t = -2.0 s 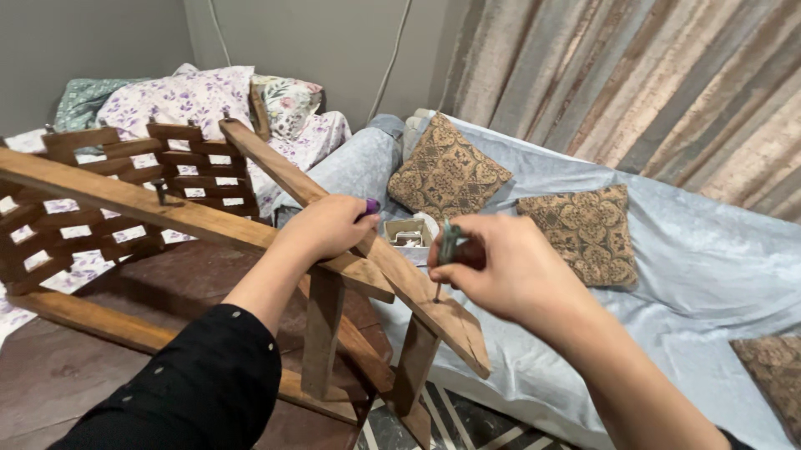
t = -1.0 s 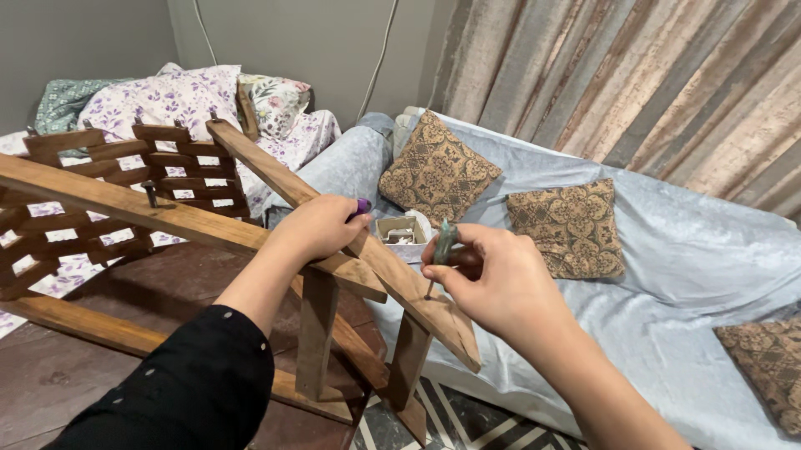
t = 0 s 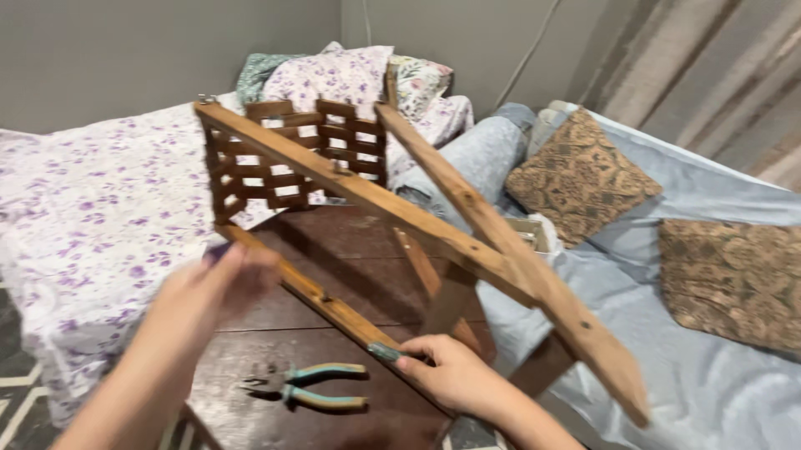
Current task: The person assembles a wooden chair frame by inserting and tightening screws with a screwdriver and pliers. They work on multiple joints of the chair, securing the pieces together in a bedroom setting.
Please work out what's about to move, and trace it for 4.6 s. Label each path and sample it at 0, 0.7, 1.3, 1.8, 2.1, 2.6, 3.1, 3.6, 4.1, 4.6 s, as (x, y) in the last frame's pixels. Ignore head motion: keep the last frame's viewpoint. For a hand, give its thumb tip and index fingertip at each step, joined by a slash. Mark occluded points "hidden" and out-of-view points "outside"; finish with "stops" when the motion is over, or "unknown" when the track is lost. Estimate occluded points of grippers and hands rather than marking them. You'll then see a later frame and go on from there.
small teal screwdriver: (398, 357) (311, 326) stops
pliers with teal and tan handles: (304, 387) (304, 387) (298, 380) (310, 372) (218, 309) outside (50, 8) (174, 64) (170, 58) (163, 53)
left hand: (246, 251)/(274, 267) (151, 291)/(183, 311) (134, 271)/(166, 295) (152, 281)/(184, 302) (186, 284)/(219, 298) (330, 218)/(350, 224) (285, 173)/(315, 160) (310, 197)/(325, 203) (331, 195)/(334, 209) (335, 193)/(337, 212)
right hand: (399, 363)/(396, 364) (382, 363)/(396, 351) (374, 420)/(387, 393) (392, 385)/(381, 401) (376, 348)/(360, 341) (326, 246)/(339, 221) (365, 226)/(377, 208) (376, 232)/(359, 244) (372, 208)/(352, 225) (365, 214)/(345, 232)

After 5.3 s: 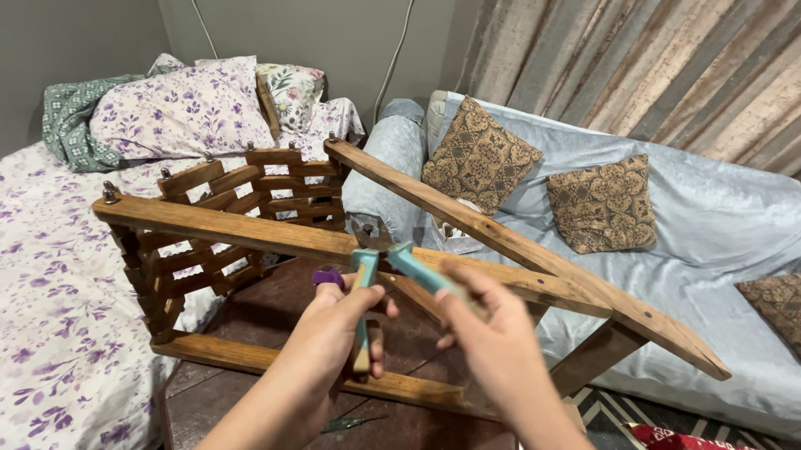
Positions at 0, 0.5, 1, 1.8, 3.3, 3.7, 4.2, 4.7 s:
pliers with teal and tan handles: (380, 269) (406, 266) (378, 174) (363, 168) (360, 166) (369, 164) (368, 163) (383, 164)
left hand: (375, 282)/(378, 293) (364, 253)/(424, 290) (348, 103)/(378, 124) (322, 94)/(345, 125) (408, 153)/(331, 77) (384, 98)/(390, 89) (295, 55)/(386, 112) (322, 51)/(431, 96)
right hand: (435, 295)/(431, 269) (476, 267)/(475, 252) (444, 110)/(451, 144) (405, 89)/(416, 126) (375, 97)/(391, 108) (423, 90)/(439, 72) (374, 121)/(373, 48) (357, 124)/(432, 72)

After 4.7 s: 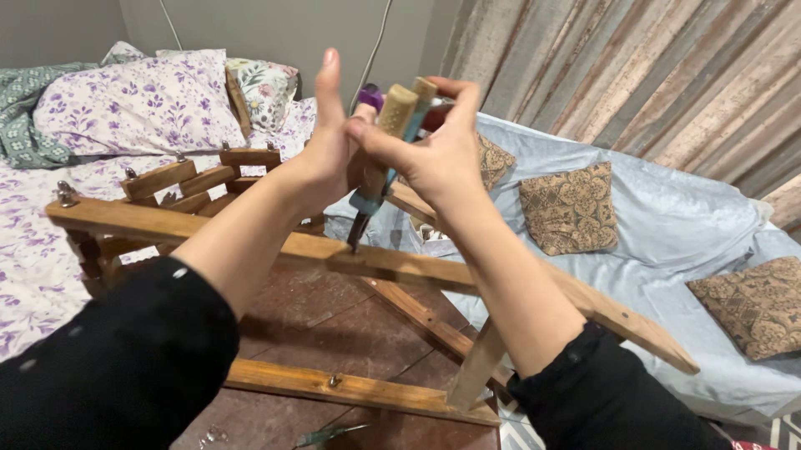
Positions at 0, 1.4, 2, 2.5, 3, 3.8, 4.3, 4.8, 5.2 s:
pliers with teal and tan handles: (379, 172) (407, 98) (371, 183) (374, 182) (378, 181) (377, 178) (368, 175) (371, 176) (377, 182)
left hand: (318, 53)/(428, 102) (339, 93)/(406, 107) (338, 59)/(418, 131) (337, 94)/(400, 121) (325, 65)/(407, 109) (325, 46)/(397, 108) (285, 58)/(359, 90) (301, 47)/(375, 86) (325, 35)/(411, 82)
right hand: (357, 132)/(431, 79) (363, 71)/(435, 67) (370, 90)/(342, 59) (354, 47)/(422, 62) (402, 114)/(408, 76) (416, 110)/(415, 73) (404, 103)/(404, 66) (397, 117)/(410, 58) (350, 141)/(370, 70)

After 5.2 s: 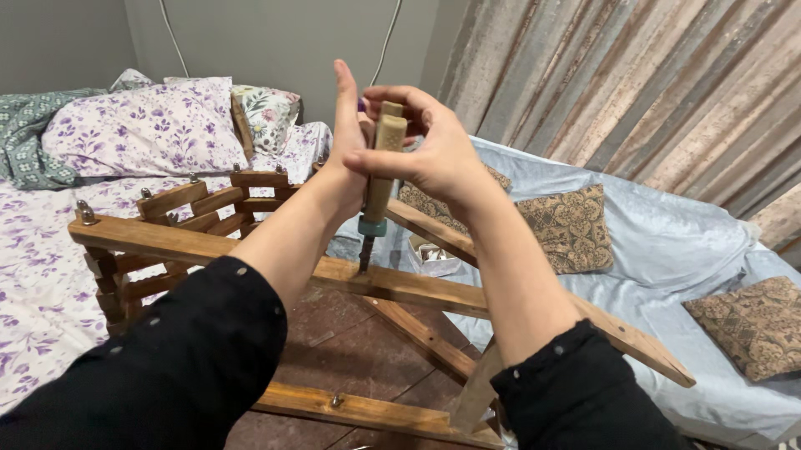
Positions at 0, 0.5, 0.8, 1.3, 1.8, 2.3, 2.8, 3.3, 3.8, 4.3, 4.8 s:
pliers with teal and tan handles: (377, 200) (381, 210) (374, 204) (380, 206) (363, 213) (373, 229) (373, 214) (367, 212) (416, 126) (380, 215) (375, 222)
dark metal bolt: (362, 269) (363, 261) (361, 267) (359, 266) (356, 277) (353, 282) (361, 272) (361, 279) (361, 273) (362, 268) (350, 290)
left hand: (330, 67)/(409, 108) (314, 88)/(385, 130) (332, 76)/(414, 148) (358, 104)/(420, 126) (323, 87)/(407, 151) (343, 99)/(404, 129) (313, 97)/(401, 132) (311, 124)/(334, 146) (353, 148)/(377, 140) (321, 98)/(399, 142) (330, 93)/(425, 181)
right hand: (354, 163)/(372, 98) (356, 126)/(411, 127) (371, 121)/(362, 90) (345, 118)/(393, 82) (336, 137)/(336, 98) (354, 126)/(380, 106) (378, 99)/(381, 90) (366, 106)/(390, 58) (376, 115)/(408, 82) (406, 91)/(416, 115) (380, 115)/(360, 89)

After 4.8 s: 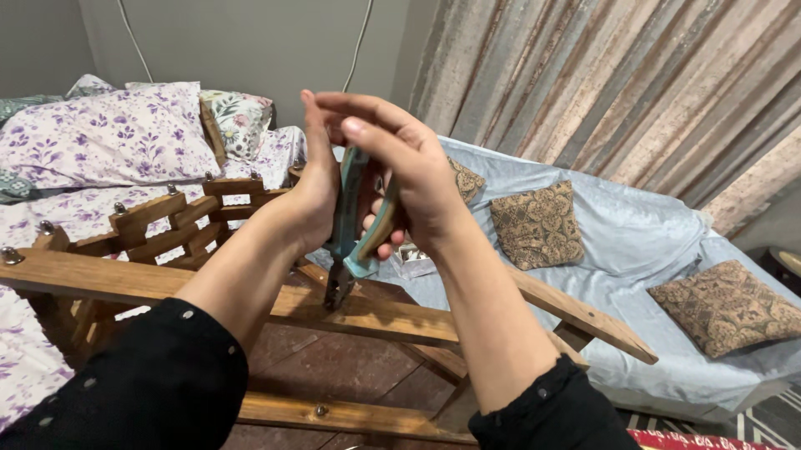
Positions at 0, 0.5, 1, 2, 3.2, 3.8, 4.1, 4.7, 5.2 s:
pliers with teal and tan handles: (353, 235) (346, 237) (339, 240) (346, 231) (336, 228) (348, 232) (357, 218) (353, 216) (345, 235)
dark metal bolt: (330, 305) (328, 305) (325, 305) (335, 304) (333, 291) (338, 283) (342, 281) (336, 276) (335, 280)
left hand: (300, 105)/(401, 189) (326, 164)/(376, 168) (326, 130)/(386, 181) (337, 138)/(385, 197) (252, 99)/(387, 169) (311, 140)/(358, 152) (334, 136)/(380, 136) (267, 107)/(325, 117) (265, 164)/(319, 174)
right hand: (352, 129)/(331, 102) (341, 113)/(351, 98) (310, 167)/(297, 128) (346, 156)/(339, 62) (323, 117)/(289, 118) (342, 111)/(352, 118) (340, 124)/(375, 107) (359, 88)/(388, 103) (373, 95)/(411, 117)

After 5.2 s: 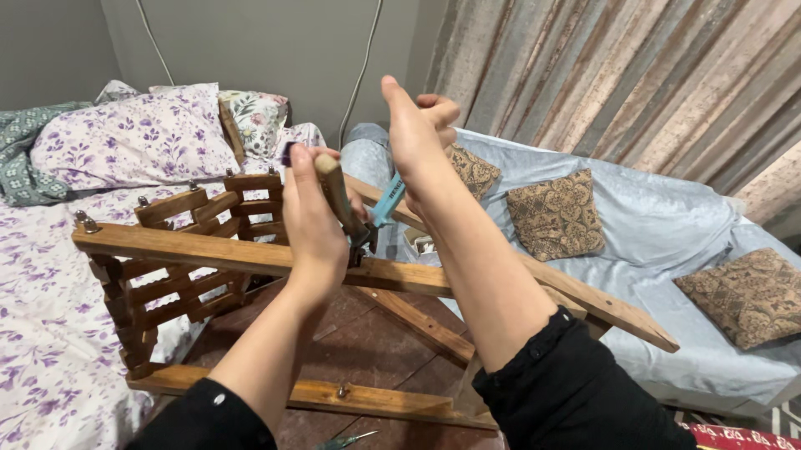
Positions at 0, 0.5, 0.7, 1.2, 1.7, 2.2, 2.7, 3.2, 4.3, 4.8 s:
pliers with teal and tan handles: (363, 219) (364, 202) (365, 203) (377, 123) (359, 205) (372, 211) (367, 209) (371, 205) (366, 203) (360, 201)
left hand: (287, 148)/(338, 159) (312, 99)/(356, 129) (300, 99)/(357, 127) (321, 117)/(363, 127) (306, 100)/(364, 148) (301, 107)/(339, 131) (326, 100)/(342, 129) (361, 126)/(342, 102) (390, 115)/(392, 122) (296, 77)/(395, 132)
right hand: (389, 81)/(427, 103) (378, 80)/(382, 89) (375, 103)/(352, 97) (328, 91)/(333, 138) (354, 124)/(370, 138) (398, 156)/(402, 141) (386, 157)/(391, 140) (419, 142)/(398, 132) (417, 188)/(413, 171) (459, 211)/(452, 205)

